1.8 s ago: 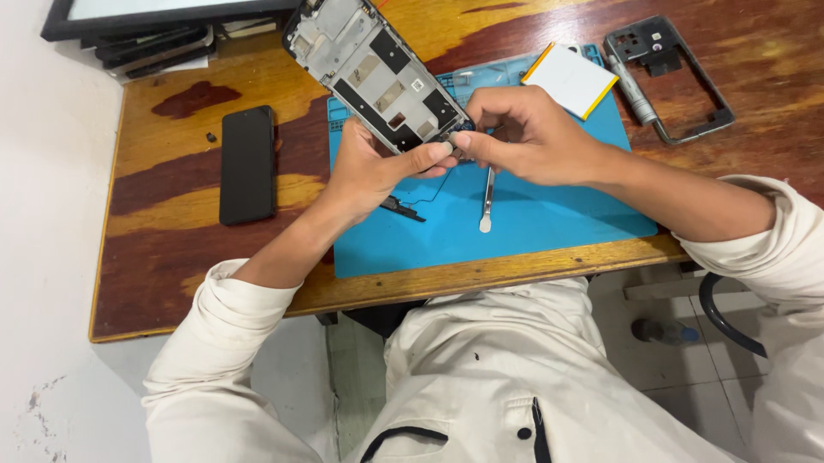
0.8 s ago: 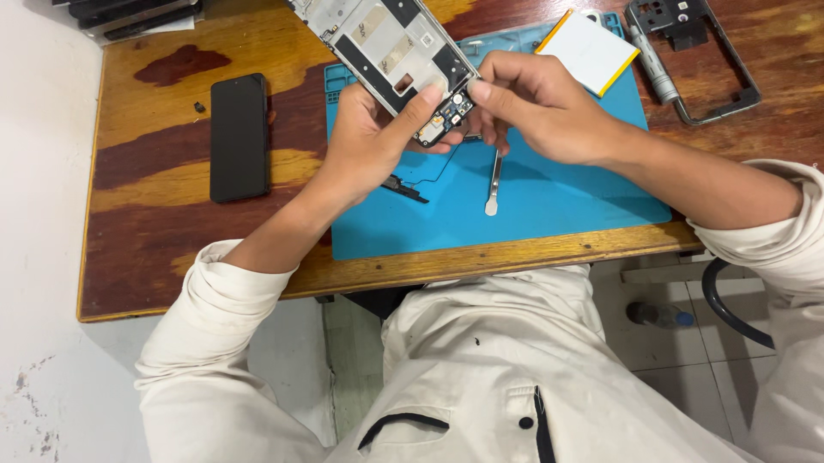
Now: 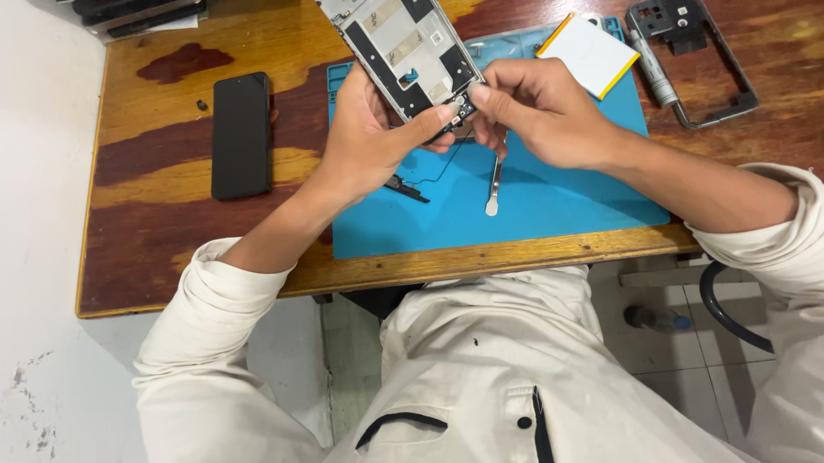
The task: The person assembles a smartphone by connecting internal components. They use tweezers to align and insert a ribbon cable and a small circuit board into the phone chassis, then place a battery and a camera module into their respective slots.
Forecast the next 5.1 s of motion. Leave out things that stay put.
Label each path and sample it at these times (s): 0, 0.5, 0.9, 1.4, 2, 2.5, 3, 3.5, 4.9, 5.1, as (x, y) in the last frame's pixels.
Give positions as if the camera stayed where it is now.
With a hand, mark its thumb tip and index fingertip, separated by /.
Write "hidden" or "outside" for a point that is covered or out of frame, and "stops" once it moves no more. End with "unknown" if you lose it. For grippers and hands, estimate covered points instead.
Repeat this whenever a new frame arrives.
open phone chassis: (406, 51) (407, 51) (419, 60) (408, 60) (329, 58) (338, 66) (334, 63) (335, 60) (399, 83) (404, 83)
orange ribbon cable: hidden hidden hidden (392, 143) (392, 143) (392, 143) (392, 143) (385, 146) (458, 80) (460, 75)
black cleaning brush: hidden hidden hidden hidden (467, 105) (467, 105) (488, 45) (481, 53) (463, 153) (463, 153)
left hand: (444, 109)/(425, 63) (445, 114)/(434, 76) (444, 116)/(435, 76) (408, 72)/(425, 47) outside outside outside outside (341, 30)/(430, 41) (350, 36)/(427, 39)
right hand: (477, 96)/(482, 121) (473, 102)/(489, 130) (480, 95)/(487, 127) (472, 112)/(473, 134) (480, 78)/(472, 55) (413, 150)/(401, 122) (413, 147)/(405, 126) (421, 140)/(414, 127) (466, 73)/(470, 68) (464, 75)/(469, 71)

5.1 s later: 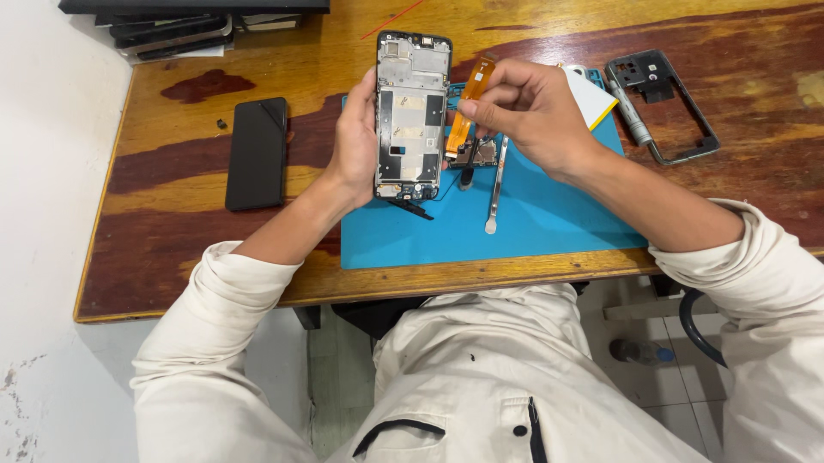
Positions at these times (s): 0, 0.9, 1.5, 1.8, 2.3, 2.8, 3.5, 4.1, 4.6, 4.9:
open phone chassis: (412, 114) (439, 102) (436, 98) (420, 84) (423, 90) (428, 101) (428, 101) (426, 93) (411, 80) (412, 81)
orange ribbon cable: (469, 105) (465, 109) (453, 107) (442, 94) (441, 100) (443, 110) (440, 107) (440, 98) (429, 85) (430, 86)
left hand: (368, 70)/(434, 78) (433, 147)/(451, 91) (444, 148)/(445, 84) (431, 129)/(426, 68) (429, 127)/(431, 75) (429, 130)/(432, 79) (429, 139)/(431, 79) (427, 141)/(428, 76) (422, 119)/(417, 63) (423, 121)/(415, 64)
right hand: (467, 109)/(472, 106) (462, 120)/(464, 110) (462, 122)/(468, 90) (451, 184)/(445, 140) (451, 181)/(434, 149) (451, 184)/(433, 158) (455, 187)/(433, 160) (455, 178)/(431, 156) (459, 164)/(431, 141) (457, 170)/(427, 146)

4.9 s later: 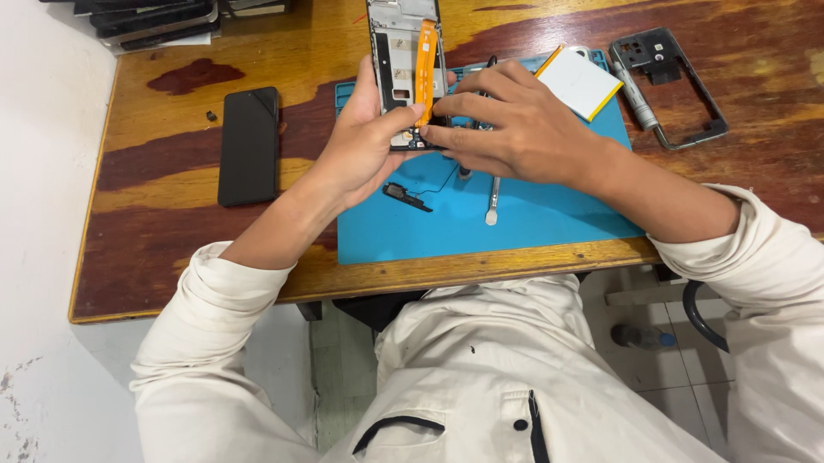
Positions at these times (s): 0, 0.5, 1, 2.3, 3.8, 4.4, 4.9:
open phone chassis: (407, 67) (383, 61) (355, 70) stops
orange ribbon cable: (425, 72) (398, 61) (391, 66) (383, 81) (386, 77) (380, 77) (386, 75)
left hand: (419, 109)/(410, 48) (411, 96)/(385, 38) (415, 97)/(412, 50) (421, 118)/(398, 35) (424, 114)/(401, 43) (419, 110)/(398, 40) (419, 106)/(403, 36)
right hand: (455, 159)/(424, 135) (445, 154)/(422, 120) (452, 132)/(438, 113) (451, 137)/(434, 119) (456, 143)/(437, 123) (461, 151)/(438, 121) (459, 144)/(435, 126)

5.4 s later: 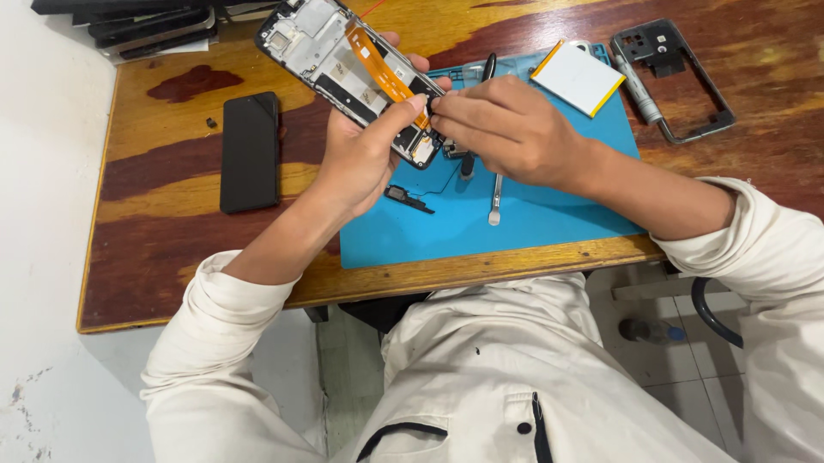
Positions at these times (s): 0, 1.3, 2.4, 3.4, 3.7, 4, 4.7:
open phone chassis: (350, 77) (355, 80) (349, 69) (383, 95) (404, 118) (424, 140) (433, 141)
orange ribbon cable: (384, 75) (380, 75) (360, 80) (394, 124) (405, 145) (420, 169) (430, 172)
circuit board with copper shield: (455, 149) (455, 149) (455, 149) (476, 127) (504, 30) (470, 68) (455, 85)
black cleaning brush: (488, 69) (488, 69) (511, 67) (515, 85) (517, 93) stops
left hand: (416, 105)/(395, 37) (413, 97)/(397, 46) (339, 23)/(380, 19) (404, 84)/(412, 71) (427, 111)/(428, 84) (446, 139)/(445, 95) (451, 137)/(450, 91)
right hand: (469, 135)/(442, 120) (469, 138)/(436, 125) (510, 88)/(504, 65) (464, 131)/(459, 97) (483, 28)/outside (466, 71)/(462, 37) (462, 96)/(467, 67)

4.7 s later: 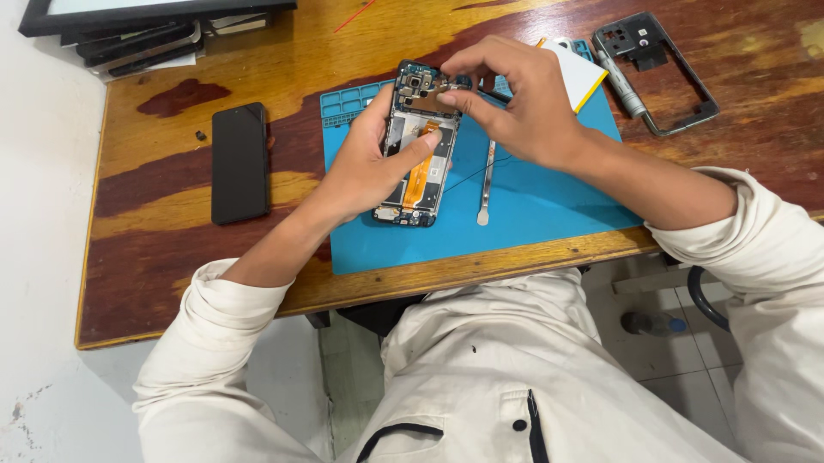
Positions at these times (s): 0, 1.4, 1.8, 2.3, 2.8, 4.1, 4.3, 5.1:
orange ribbon cable: (418, 175) (420, 171) (420, 172) (421, 173) (421, 171) (416, 179) (413, 181) (411, 191)
circuit board with copper shield: (429, 90) (428, 91) (428, 92) (429, 91) (429, 93) (421, 96) (417, 97) (418, 104)
left hand: (437, 139)/(434, 94) (383, 88)/(424, 99) (382, 87)/(425, 100) (384, 88)/(425, 102) (384, 88)/(427, 97) (399, 95)/(427, 95) (401, 95)/(423, 93) (400, 98)/(418, 102)
right hand: (446, 98)/(450, 69) (443, 98)/(446, 77) (444, 98)/(446, 78) (448, 85)/(447, 79) (448, 81)/(444, 76) (443, 98)/(447, 82) (441, 105)/(443, 88) (443, 103)/(437, 87)

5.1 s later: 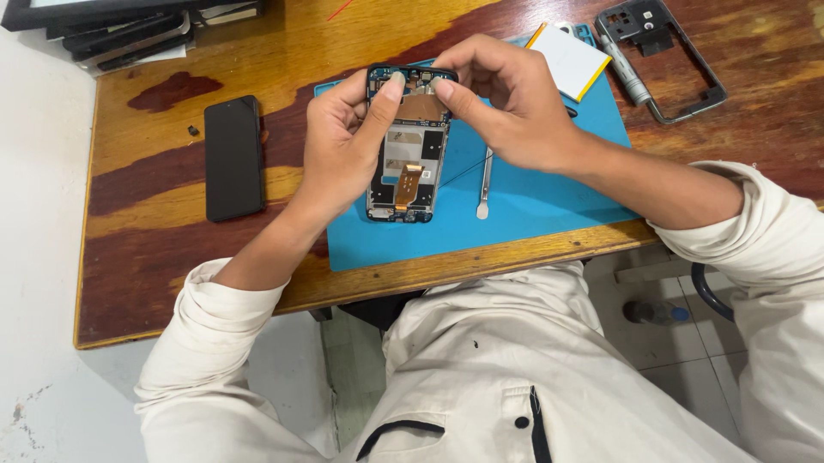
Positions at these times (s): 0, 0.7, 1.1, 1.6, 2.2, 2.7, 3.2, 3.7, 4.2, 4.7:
orange ribbon cable: (408, 185) (414, 180) (414, 187) (427, 183) (424, 182) (422, 180) (422, 173) (418, 180) (418, 187) (421, 192)
left hand: (395, 89)/(414, 93) (375, 72)/(415, 94) (399, 92)/(420, 93) (375, 74)/(417, 87) (378, 82)/(419, 103) (400, 96)/(423, 88) (411, 102)/(423, 83) (410, 103)/(416, 82) (416, 103)/(420, 84) (418, 109)/(404, 77)
right hand: (439, 93)/(433, 77) (440, 92)/(436, 77) (439, 100)/(438, 80) (436, 122)/(437, 58) (441, 117)/(442, 63) (441, 114)/(445, 66) (441, 114)/(444, 57) (436, 100)/(452, 91) (439, 99)/(465, 100) (439, 108)/(458, 104)

